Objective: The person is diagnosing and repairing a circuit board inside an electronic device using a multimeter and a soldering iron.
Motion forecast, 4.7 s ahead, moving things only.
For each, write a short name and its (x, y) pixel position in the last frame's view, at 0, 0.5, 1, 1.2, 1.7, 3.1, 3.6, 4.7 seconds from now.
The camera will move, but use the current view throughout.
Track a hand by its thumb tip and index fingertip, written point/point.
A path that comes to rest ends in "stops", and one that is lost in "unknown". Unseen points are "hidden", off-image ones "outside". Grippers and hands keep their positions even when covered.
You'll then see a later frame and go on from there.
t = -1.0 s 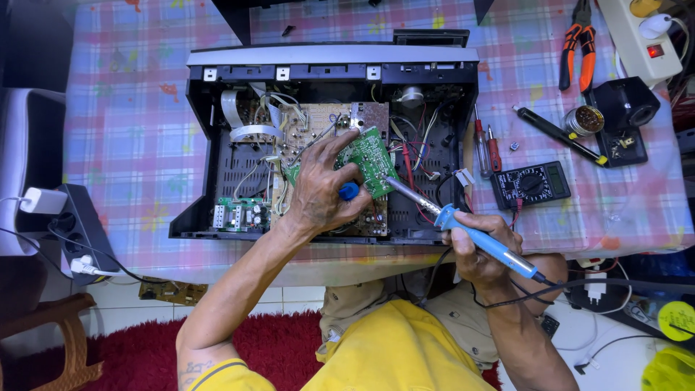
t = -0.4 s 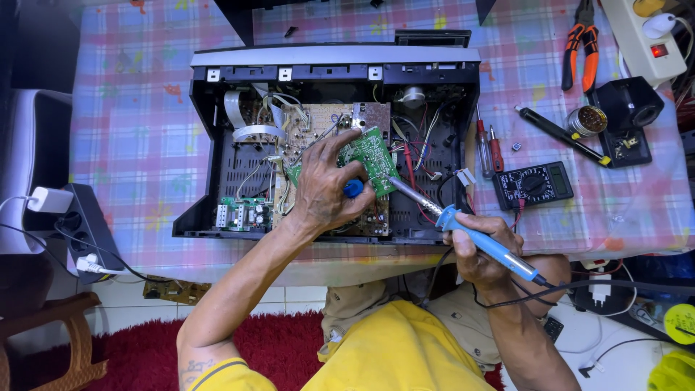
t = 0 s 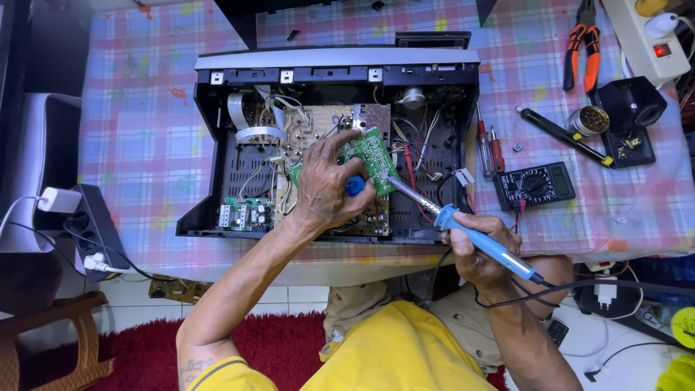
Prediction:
blue-handled soldering iron: (464, 227) (462, 227) (463, 227) (464, 227) (466, 230) (453, 236) (465, 236) (478, 224)
right hand: (450, 227)/(454, 226) (450, 227)/(453, 228) (453, 224)/(455, 219) (455, 225)/(457, 217) (457, 228)/(457, 220) (448, 233)/(447, 238) (456, 237)/(457, 242) (477, 225)/(476, 213)

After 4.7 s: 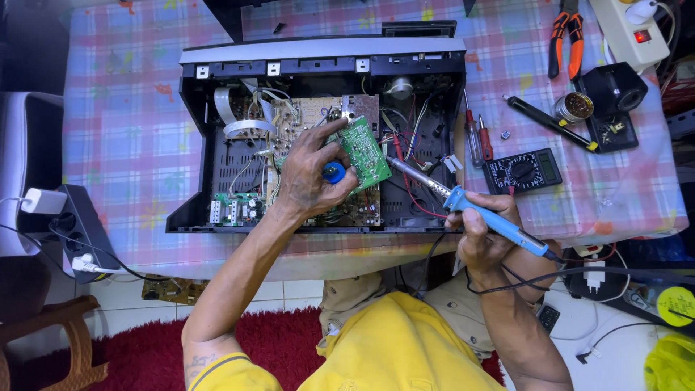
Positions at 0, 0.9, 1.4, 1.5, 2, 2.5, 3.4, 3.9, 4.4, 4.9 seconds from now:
blue-handled soldering iron: (470, 207) (463, 210) (459, 210) (459, 210) (459, 210) (453, 216) (461, 206) (458, 206) (426, 193) (421, 195)
blue solder wire spool: (333, 173) (346, 177) (350, 174) (350, 174) (352, 174) (352, 172) (321, 157) (344, 168) (345, 193) (347, 222)
left hand: (352, 167)/(345, 168) (366, 170)/(358, 170) (371, 169)/(361, 171) (371, 171)/(361, 172) (371, 170)/(362, 172) (372, 170)/(363, 171) (341, 139)/(340, 138) (358, 178)/(361, 160) (374, 225)/(376, 217) (368, 210)/(366, 208)
right hand: (469, 208)/(468, 196) (455, 209)/(452, 198) (454, 209)/(451, 200) (454, 208)/(451, 200) (456, 208)/(453, 200) (448, 215)/(448, 206) (459, 207)/(460, 196) (457, 209)/(458, 197) (416, 219)/(410, 209) (410, 215)/(408, 202)

